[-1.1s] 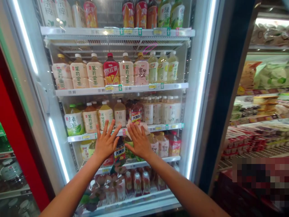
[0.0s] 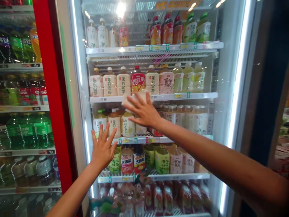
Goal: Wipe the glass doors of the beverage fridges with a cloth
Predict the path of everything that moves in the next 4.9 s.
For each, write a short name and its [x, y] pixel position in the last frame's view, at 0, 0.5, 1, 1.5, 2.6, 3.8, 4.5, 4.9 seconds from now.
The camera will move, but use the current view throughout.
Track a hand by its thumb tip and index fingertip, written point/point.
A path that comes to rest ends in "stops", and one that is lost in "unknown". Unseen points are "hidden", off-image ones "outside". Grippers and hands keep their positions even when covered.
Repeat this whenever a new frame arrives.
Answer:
white wiping cloth: [137, 105] [175, 111] [197, 112] [213, 133] hidden [166, 135] [171, 141] [165, 146]
left hand: [115, 142]/[117, 128] [127, 141]/[130, 128] [183, 135]/[192, 121] [185, 145]/[195, 132] [152, 159]/[154, 145] [173, 147]/[178, 132] [175, 157]/[183, 140] [168, 160]/[178, 143]
right hand: [128, 121]/[123, 106] [156, 124]/[164, 105] [178, 122]/[195, 106] [188, 140]/[209, 129] [162, 174]/[169, 160] [163, 145]/[158, 135] [182, 145]/[180, 133] [183, 144]/[182, 133]

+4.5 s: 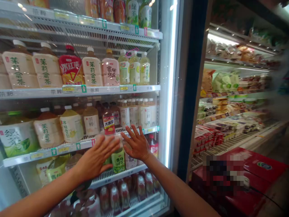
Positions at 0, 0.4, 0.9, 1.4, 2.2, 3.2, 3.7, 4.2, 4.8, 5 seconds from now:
white wiping cloth: [107, 145] [102, 152] [69, 144] [29, 107] [91, 131] [57, 149] [51, 171] [45, 192] [76, 138] [115, 147]
left hand: [112, 163]/[118, 143] [107, 168]/[114, 147] [81, 164]/[88, 143] [65, 136]/[55, 109] [102, 155]/[107, 133] [76, 181]/[80, 159] unknown
right hand: [124, 145]/[120, 134] [125, 145]/[121, 134] [125, 144]/[120, 134] [124, 146]/[120, 134] [123, 146]/[122, 133] [105, 175]/[106, 162] [106, 175]/[107, 161] [106, 175]/[107, 161] [129, 158]/[130, 146] [151, 137]/[159, 127]

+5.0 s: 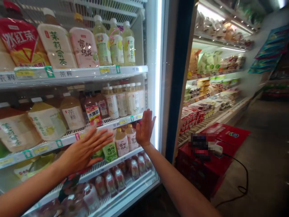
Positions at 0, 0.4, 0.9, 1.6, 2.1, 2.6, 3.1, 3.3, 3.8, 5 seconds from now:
white wiping cloth: [99, 137] [123, 126] [115, 112] [108, 140] [116, 97] [115, 63] [96, 97] [102, 133] [66, 125] [36, 165]
left hand: [106, 152]/[114, 131] [129, 144]/[136, 125] [123, 141]/[131, 122] [112, 157]/[122, 137] [122, 125]/[131, 105] [131, 100]/[133, 76] [115, 131]/[118, 107] [110, 150]/[116, 126] [82, 149]/[83, 126] [67, 171]/[55, 151]
right hand: [139, 122]/[146, 110] [141, 123]/[146, 111] [140, 124]/[145, 112] [134, 125]/[138, 113] [134, 125]/[138, 113] [133, 125]/[144, 112] [132, 126]/[144, 112] [133, 126]/[143, 112] [99, 130]/[90, 117] [82, 128]/[73, 115]

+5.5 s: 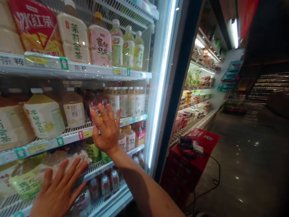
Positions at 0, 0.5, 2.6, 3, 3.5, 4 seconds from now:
white wiping cloth: [64, 166] [88, 154] hidden outside [71, 122] [74, 121]
left hand: [85, 177]/[84, 156] [105, 164]/[105, 145] unknown
right hand: [94, 127]/[89, 112] [116, 129]/[117, 114] [125, 133]/[130, 116] [124, 131]/[129, 115] [52, 166]/[25, 149] [83, 148]/[54, 144]

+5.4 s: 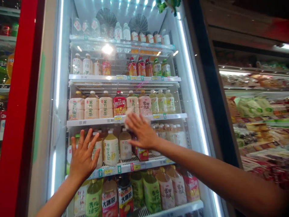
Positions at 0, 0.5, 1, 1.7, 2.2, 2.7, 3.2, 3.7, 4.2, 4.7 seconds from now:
white wiping cloth: [136, 120] [150, 133] [197, 117] [181, 129] [176, 163] [137, 209] outside outside outside outside
left hand: [102, 149]/[100, 134] [141, 144]/[143, 128] [156, 144]/[158, 129] [155, 143]/[158, 129] [150, 154]/[153, 140] [107, 205]/[111, 185] outside/[88, 210] outside/[90, 209] outside outside
right hand: [130, 141]/[128, 119] [149, 149]/[147, 125] [174, 127]/[187, 113] [168, 138]/[176, 123] [162, 168]/[171, 153] outside/[127, 201] outside outside outside outside/[164, 214]

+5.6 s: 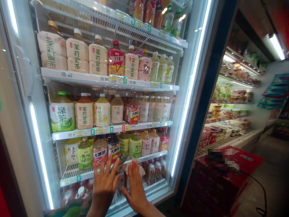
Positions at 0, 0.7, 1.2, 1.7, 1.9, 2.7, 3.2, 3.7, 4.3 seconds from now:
white wiping cloth: [135, 171] [118, 156] [122, 158] [126, 165] [132, 158] [158, 156] [150, 142] [134, 139] [141, 119]
left hand: [118, 173]/[120, 160] [104, 170]/[102, 157] [104, 172]/[102, 157] [107, 174]/[108, 159] [114, 180]/[119, 166] [126, 176]/[131, 163] [106, 164]/[106, 150] [102, 163]/[100, 148] [93, 166]/[89, 151]
right hand: [127, 175]/[135, 159] [106, 170]/[111, 153] [106, 175]/[114, 155] [115, 179]/[120, 163] [124, 170]/[126, 156] [149, 158]/[158, 148] [138, 148]/[146, 138] [124, 153]/[129, 138] [130, 134]/[136, 119]

